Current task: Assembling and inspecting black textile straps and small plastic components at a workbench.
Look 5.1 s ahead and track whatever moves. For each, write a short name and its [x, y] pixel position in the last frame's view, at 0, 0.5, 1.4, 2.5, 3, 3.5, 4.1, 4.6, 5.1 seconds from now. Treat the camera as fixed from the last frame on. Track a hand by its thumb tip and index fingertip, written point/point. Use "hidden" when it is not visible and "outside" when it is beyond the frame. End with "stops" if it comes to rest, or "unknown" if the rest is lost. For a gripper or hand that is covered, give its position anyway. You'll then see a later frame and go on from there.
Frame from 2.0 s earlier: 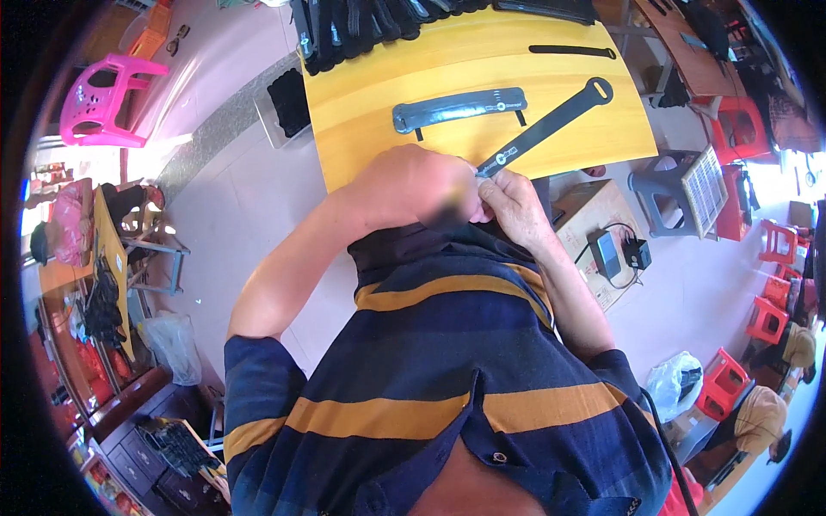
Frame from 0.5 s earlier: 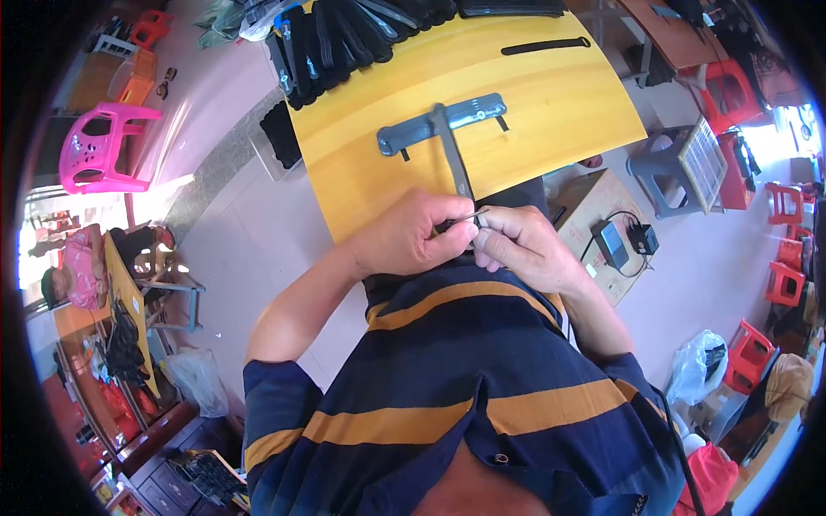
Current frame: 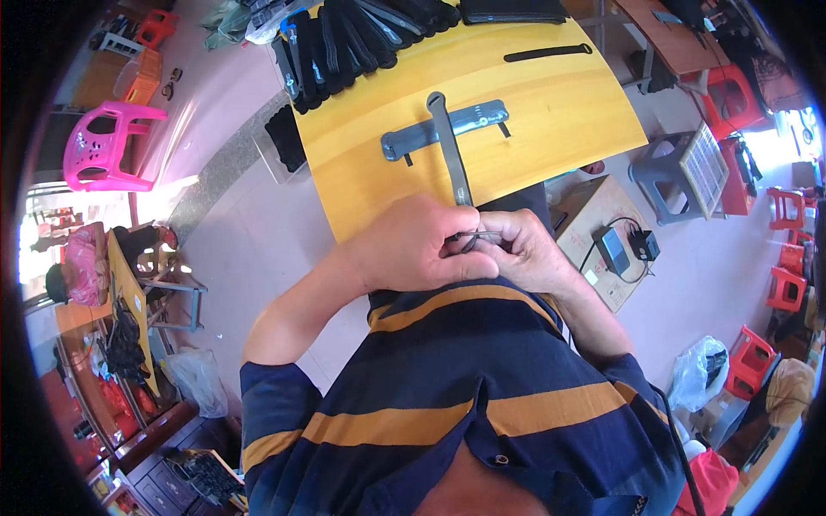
stack of black straps with white logo: [453, 157] [439, 148] [503, 258] [445, 238] [448, 232] [469, 133] [495, 205] [479, 181] [473, 182]
black hook-and-loop strap: hidden hidden [178, 148] [577, 87] [566, 77] stops
small yellow-handled screwdriver: [462, 235] [463, 235] [128, 153] [519, 70] [483, 66] [432, 168] [449, 212] [398, 191] [415, 200]
left hand: [484, 259]/[448, 249] [484, 236]/[461, 236] [150, 145]/[154, 161] [536, 83]/[520, 92] [502, 78]/[477, 79] [468, 166]/[450, 170] [478, 204]/[474, 226] [403, 194]/[406, 181] [416, 210]/[425, 198]
right hand: [462, 243]/[459, 245] [473, 241]/[467, 242] [551, 273]/[557, 287] [504, 265]/[507, 279] [510, 261]/[513, 275] [503, 204]/[493, 218] [497, 214]/[494, 192] [467, 188]/[464, 181] [460, 193]/[455, 182]

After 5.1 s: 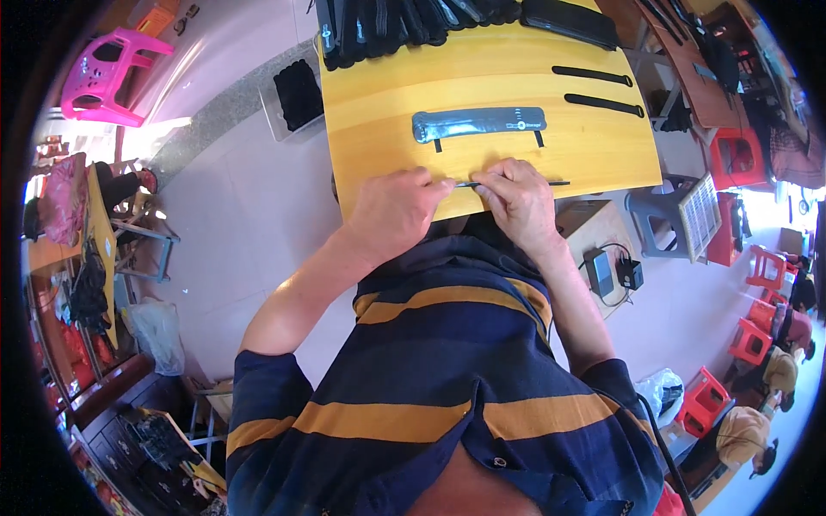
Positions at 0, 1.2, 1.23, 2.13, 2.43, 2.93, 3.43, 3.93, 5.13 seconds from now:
small yellow-handled screwdriver: [436, 188] [437, 180] [437, 180] [413, 180] [424, 181] [414, 181] [414, 180] [414, 182] [407, 182]
left hand: [435, 199]/[447, 189] [437, 194]/[447, 187] [438, 193]/[447, 187] [399, 192]/[417, 184] [417, 191]/[438, 180] [404, 193]/[423, 181] [400, 195]/[422, 182] [401, 194]/[420, 182] [397, 191]/[407, 183]
right hand: [481, 191]/[479, 179] [481, 190]/[479, 180] [481, 190]/[479, 180] [489, 186]/[489, 179] [485, 191]/[487, 179] [461, 190]/[466, 178] [455, 189]/[453, 178] stops

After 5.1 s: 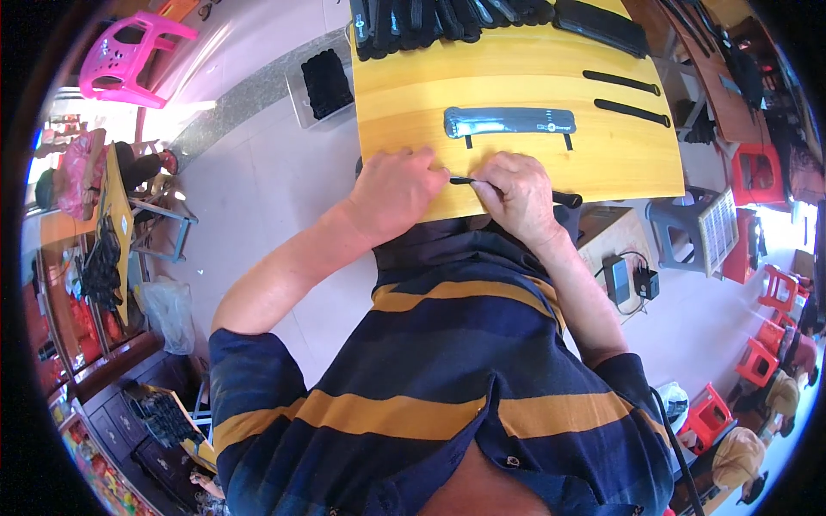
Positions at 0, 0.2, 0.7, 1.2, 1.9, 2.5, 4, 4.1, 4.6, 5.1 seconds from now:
left hand: [426, 184]/[436, 177] [428, 192]/[442, 181] [421, 193]/[424, 189] [423, 192]/[425, 189] [410, 196]/[430, 185] [415, 192]/[431, 181] [422, 191]/[441, 179] [427, 192]/[445, 181] [421, 189]/[435, 179] [425, 192]/[441, 180]

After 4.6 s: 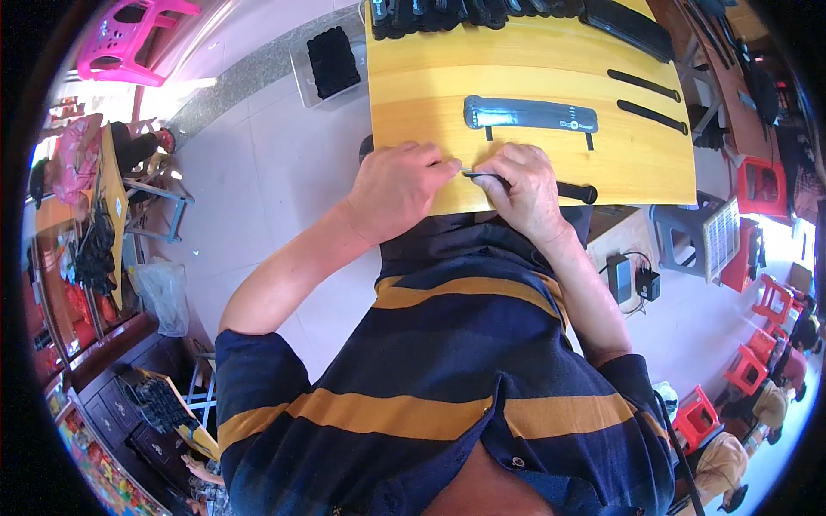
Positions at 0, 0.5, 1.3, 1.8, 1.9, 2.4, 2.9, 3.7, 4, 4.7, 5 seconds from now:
stack of black straps with white logo: [527, 183] [528, 183] [528, 182] [526, 181] [527, 179] [529, 178] [552, 153] [588, 157] [606, 173] [574, 151] [573, 145]
small yellow-handled screwdriver: [449, 168] [453, 170] [453, 168] [452, 171] [452, 168] [455, 176] [479, 172] [511, 195] [533, 202] [492, 190] [517, 223]
left hand: [435, 181]/[450, 170] [438, 183]/[456, 172] [442, 183]/[458, 171] [440, 181]/[453, 170] [441, 180]/[455, 170] [449, 182]/[460, 176] [476, 174]/[496, 163] [512, 189]/[530, 183] [525, 205]/[542, 188] [516, 212]/[520, 207] [521, 227]/[521, 219]
right hand: [480, 178]/[487, 175] [480, 179]/[488, 175] [480, 178]/[485, 173] [479, 179]/[486, 174] [480, 178]/[486, 174] [479, 179]/[484, 173] [512, 176]/[507, 180] [525, 188]/[515, 182] [542, 193]/[532, 187] [542, 210]/[524, 217] [544, 218]/[529, 228]

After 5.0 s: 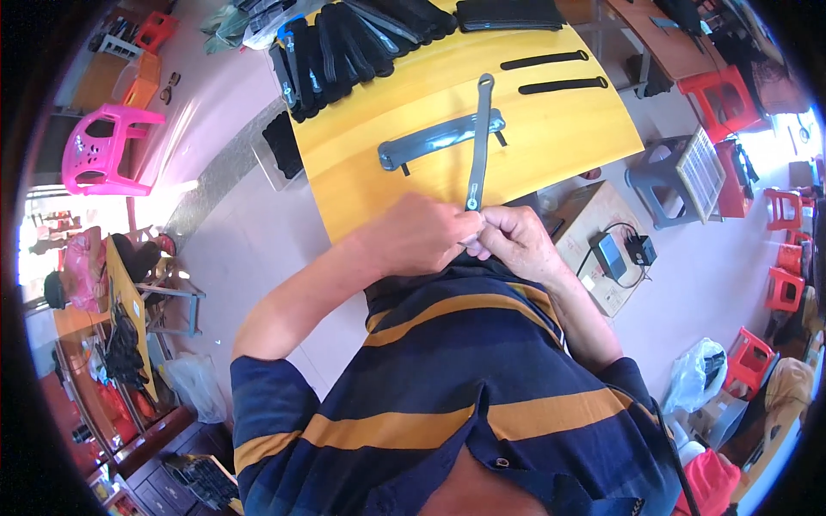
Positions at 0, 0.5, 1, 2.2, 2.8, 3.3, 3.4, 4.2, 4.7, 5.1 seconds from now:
stack of black straps with white logo: [480, 150] [481, 155] [512, 281] [593, 176] [585, 159] [526, 166] [517, 165] [502, 185] stops
black hook-and-loop strap: hidden hidden [470, 269] [473, 24] [401, 87] stops
small yellow-handled screwdriver: [452, 239] [460, 242] [370, 266] [402, 36] [325, 143] [384, 174] [390, 178] [434, 214] [429, 197] [446, 194]
left hand: [458, 240]/[454, 233] [492, 244]/[477, 247] [403, 287]/[367, 290] [419, 5]/[406, 29] [351, 116]/[345, 131] [420, 181]/[411, 169] [465, 223]/[461, 200] [444, 206]/[441, 203] [428, 202]/[434, 194] [439, 207]/[445, 200]
right hand: [478, 225]/[469, 239] [502, 220]/[474, 244] [577, 291]/[598, 288] [630, 235]/[617, 248] [588, 212]/[590, 223] [500, 212]/[504, 229] [489, 212]/[493, 230] [479, 190]/[482, 176] [473, 191]/[478, 187] [476, 193]/[479, 187]

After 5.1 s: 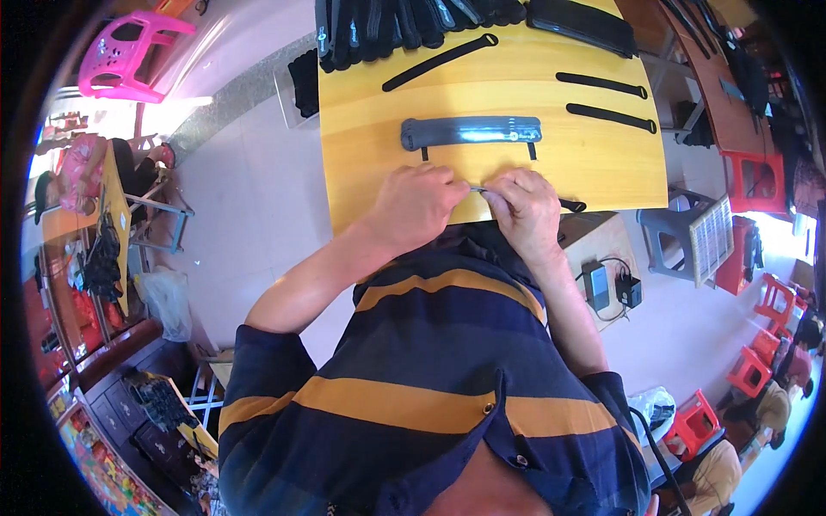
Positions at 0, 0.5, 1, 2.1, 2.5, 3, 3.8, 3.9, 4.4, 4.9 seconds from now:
small yellow-handled screwdriver: [458, 188] [460, 187] [459, 186] [442, 178] [438, 174] [437, 175] [418, 173] [415, 174] [413, 173] [424, 181]
left hand: [448, 200]/[456, 195] [455, 197]/[459, 193] [450, 194]/[451, 193] [434, 185]/[435, 185] [432, 180]/[429, 184] [430, 176]/[429, 180] [432, 182]/[431, 185] [430, 183]/[429, 187] [421, 178]/[420, 180] [431, 182]/[423, 183]
right hand: [489, 196]/[494, 192] [490, 195]/[493, 191] [484, 193]/[489, 190] [468, 184]/[472, 183] [468, 184]/[473, 183] [467, 186]/[472, 183] [458, 187]/[463, 184] stops

